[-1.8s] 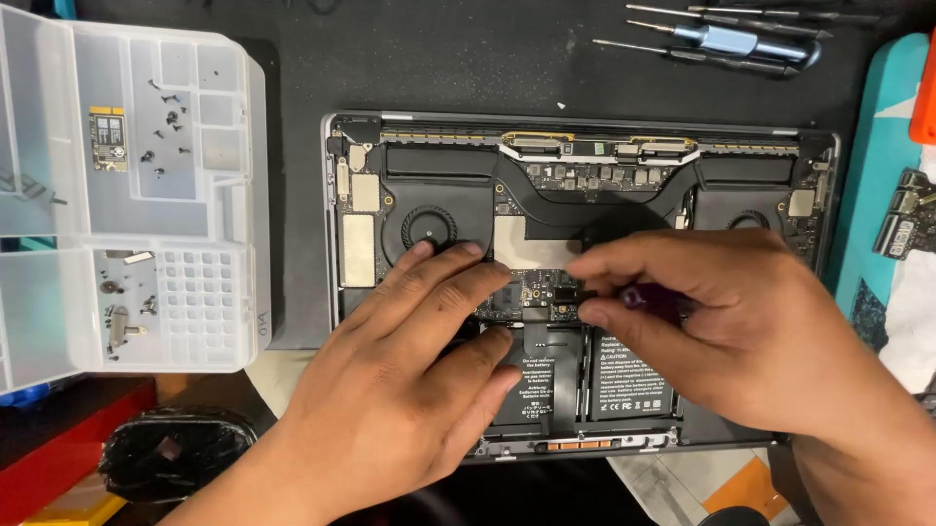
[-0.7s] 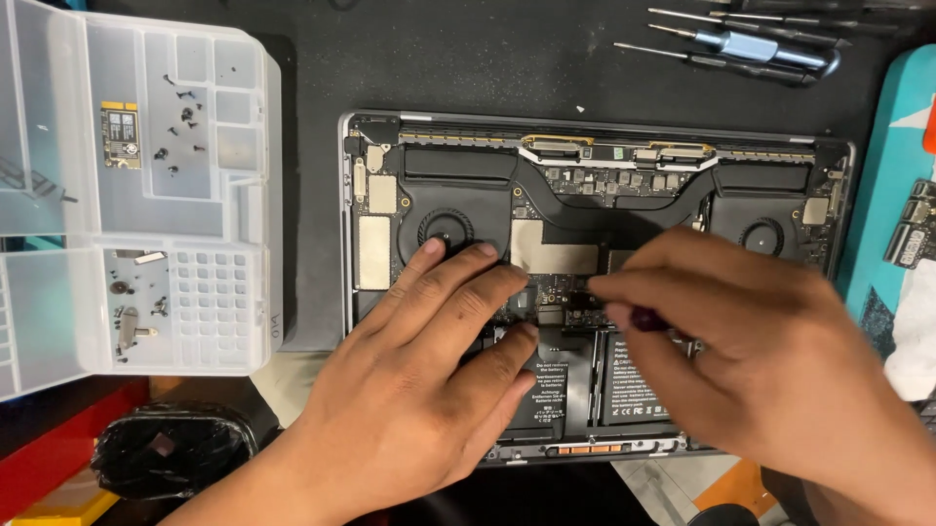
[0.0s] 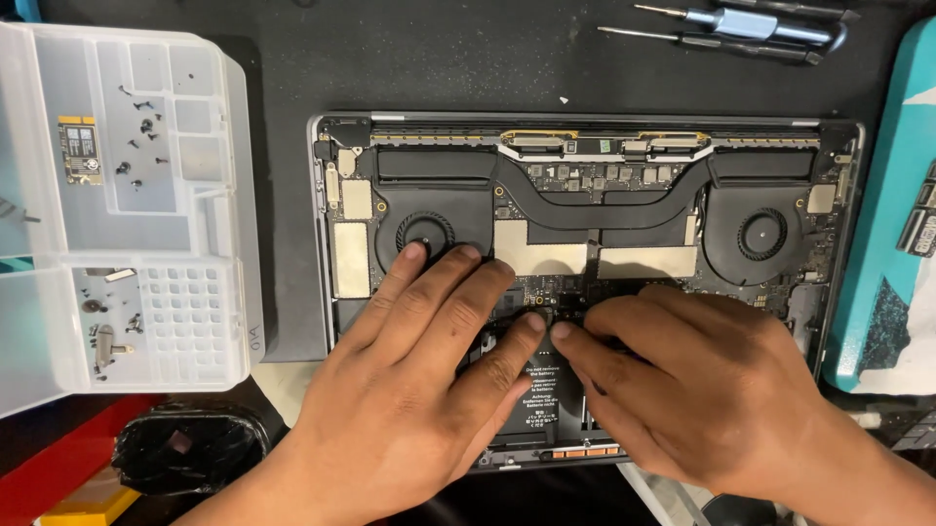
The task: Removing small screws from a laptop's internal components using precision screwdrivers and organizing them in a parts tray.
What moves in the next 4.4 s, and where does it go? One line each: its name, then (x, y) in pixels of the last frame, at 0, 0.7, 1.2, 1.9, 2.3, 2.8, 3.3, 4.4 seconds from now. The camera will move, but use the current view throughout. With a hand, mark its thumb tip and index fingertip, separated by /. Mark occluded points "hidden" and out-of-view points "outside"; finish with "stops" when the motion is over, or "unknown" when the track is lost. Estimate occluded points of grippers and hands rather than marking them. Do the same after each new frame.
purple-handled screwdriver: hidden hidden hidden hidden hidden (250, 278) (61, 277) (246, 447)
left hand: (533, 370)/(534, 319) (532, 373)/(533, 325) (533, 373)/(534, 324) (535, 380)/(533, 327) (427, 485)/(420, 393) (42, 516)/(98, 483) (16, 466)/(38, 447) (99, 488)/(75, 455)

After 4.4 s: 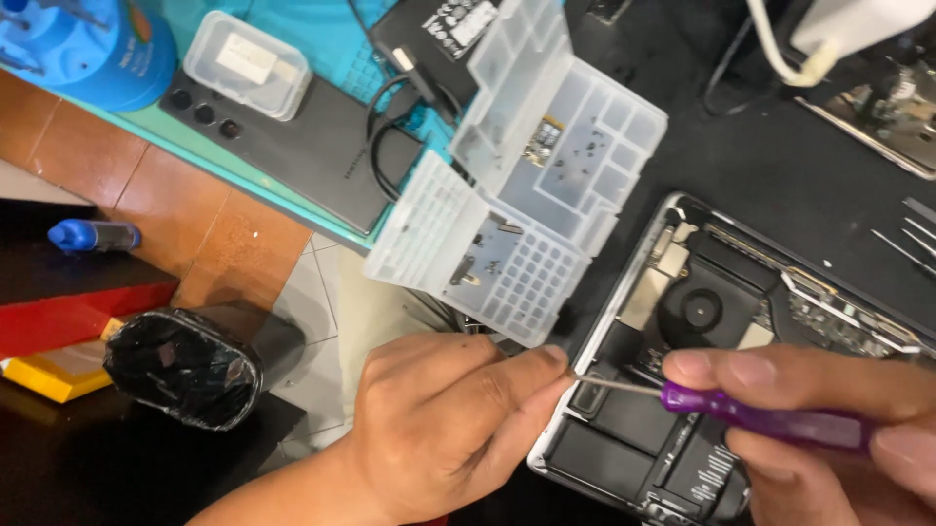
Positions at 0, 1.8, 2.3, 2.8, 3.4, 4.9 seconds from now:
purple-handled screwdriver: (731, 409) (902, 460) (892, 449) (876, 449) (868, 454) (876, 483)
left hand: (568, 386)/(558, 355) (759, 443)/(760, 397) (757, 446)/(773, 407) (763, 450)/(783, 402) (758, 445)/(790, 401) (758, 452)/(777, 403)
right hand: (864, 420)/(764, 349) (888, 459)/outside (868, 455)/outside (860, 480)/outside (848, 495)/(922, 470) (857, 513)/(926, 523)

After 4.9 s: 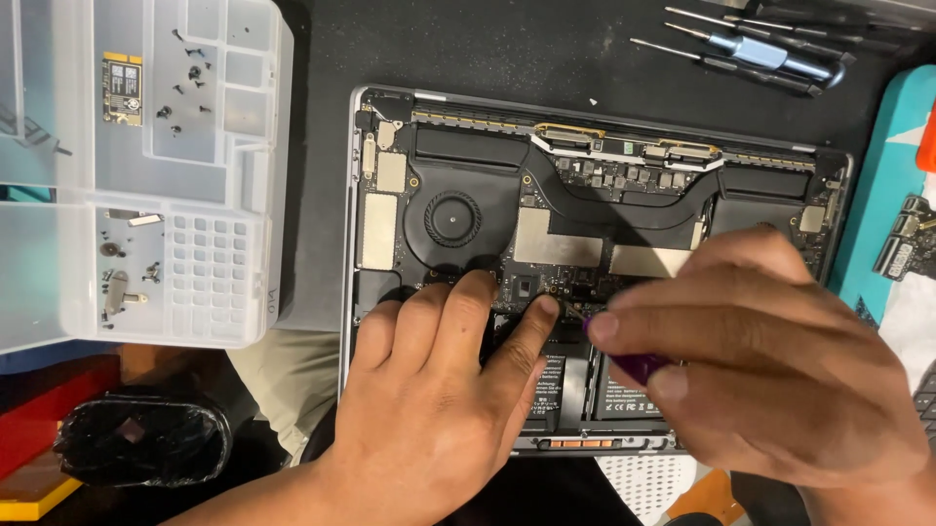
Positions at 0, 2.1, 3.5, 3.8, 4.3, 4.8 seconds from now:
purple-handled screwdriver: (629, 358) (693, 274) (616, 322) (674, 359) (685, 370) (680, 403)
left hand: (546, 356)/(550, 294) (522, 360)/(528, 312) (389, 387)/(357, 349) (482, 391)/(467, 357) (512, 396)/(494, 365) (520, 389)/(497, 365)
right hand: (626, 396)/(664, 392) (721, 223)/(654, 238) (646, 315)/(651, 298) (717, 370)/(833, 373) (738, 387)/(847, 388) (712, 425)/(743, 409)

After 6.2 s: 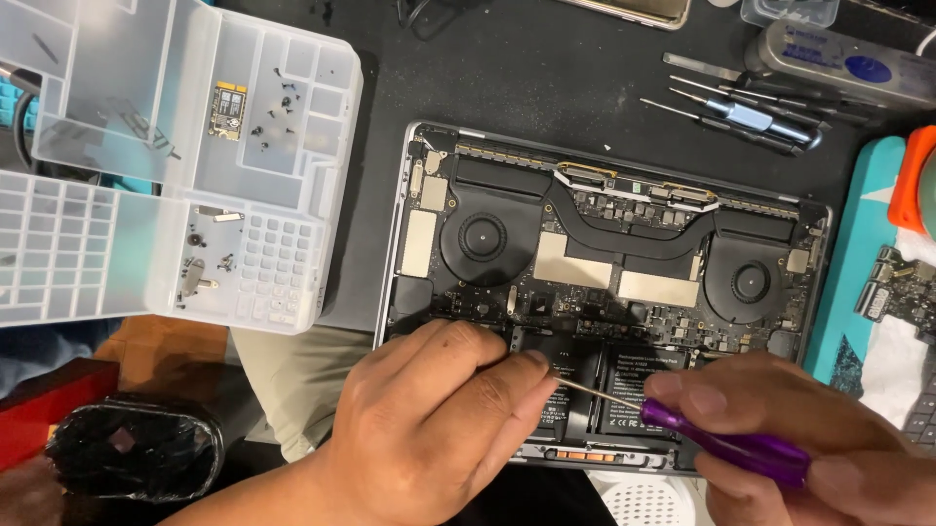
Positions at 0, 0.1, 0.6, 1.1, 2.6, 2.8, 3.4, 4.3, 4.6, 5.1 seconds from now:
purple-handled screwdriver: (687, 428) (689, 428) (695, 432) (697, 436) (702, 448) (703, 448) (708, 457) (846, 316) (823, 172) (772, 177)
left hand: (550, 379)/(530, 354) (552, 378)/(531, 357) (560, 382)/(537, 361) (561, 386)/(543, 362) (566, 393)/(545, 373) (568, 394)/(546, 374) (570, 395)/(552, 375) (560, 402)/(543, 413) (535, 394)/(511, 405) (525, 390)/(511, 388)
right hand: (797, 456)/(701, 389) (771, 473)/(728, 407) (819, 454)/(708, 386) (808, 473)/(721, 396) (825, 483)/(719, 402) (829, 482)/(721, 403) (815, 486)/(707, 401) (843, 332)/(845, 309) (818, 182)/(851, 186) (742, 144)/(754, 97)

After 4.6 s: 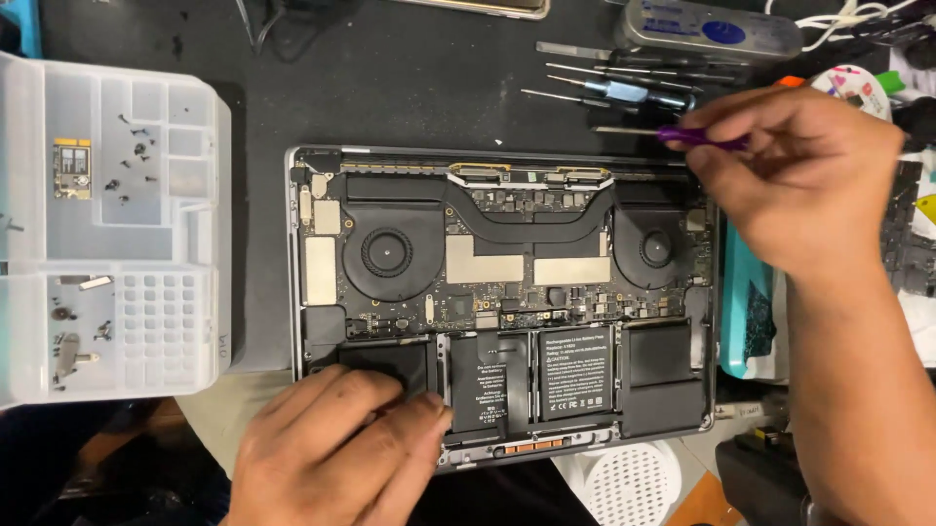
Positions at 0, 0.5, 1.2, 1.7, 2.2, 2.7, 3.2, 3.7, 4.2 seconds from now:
purple-handled screwdriver: (679, 136) (642, 151) stops
light blue metal screwdriver: (623, 91) (613, 91) (626, 106) (701, 313) (619, 415) (588, 410) (589, 419) (586, 417) (585, 402)
left hand: (445, 401)/(423, 417) (440, 398)/(425, 399) (465, 372)/(447, 373) (461, 360)/(447, 356) (447, 341)/(431, 359) (454, 341)/(438, 361) (454, 344)/(443, 353) (459, 346)/(441, 357) (463, 358)/(446, 338)
right hand: (691, 144)/(717, 143) (623, 117)/(624, 72) (629, 123)/(629, 96) (702, 329)/(721, 323) (667, 401)/(596, 377) (666, 438)/(612, 379) (648, 461)/(605, 387) (653, 466)/(606, 396) (671, 435)/(598, 385)

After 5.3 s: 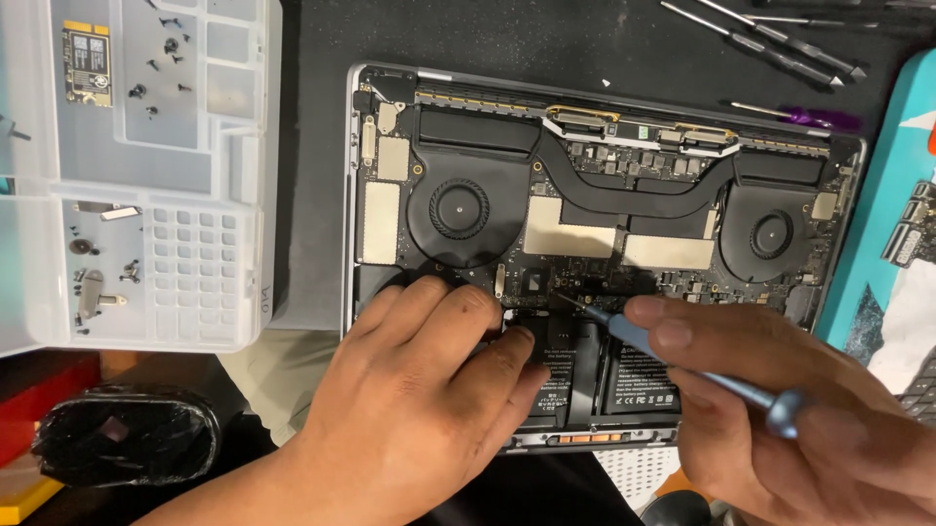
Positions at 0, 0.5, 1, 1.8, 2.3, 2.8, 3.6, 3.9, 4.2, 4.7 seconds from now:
light blue metal screwdriver: (665, 349) (650, 337) (641, 343) (658, 330) (654, 326) (473, 321) (139, 310) (152, 289) (152, 315) (107, 296)
left hand: (540, 360)/(513, 337) (527, 350)/(492, 354) (521, 348)/(484, 364) (526, 358)/(480, 372) (530, 427)/(476, 412) (343, 493)/(349, 450) (71, 471)/(85, 463) (62, 459)/(74, 452) (42, 467)/(63, 461) (52, 463)/(77, 452)
right hand: (714, 425)/(647, 346) (729, 381)/(714, 368) (679, 413)/(749, 405) (761, 368)/(683, 310) (708, 350)/(664, 326) unknown

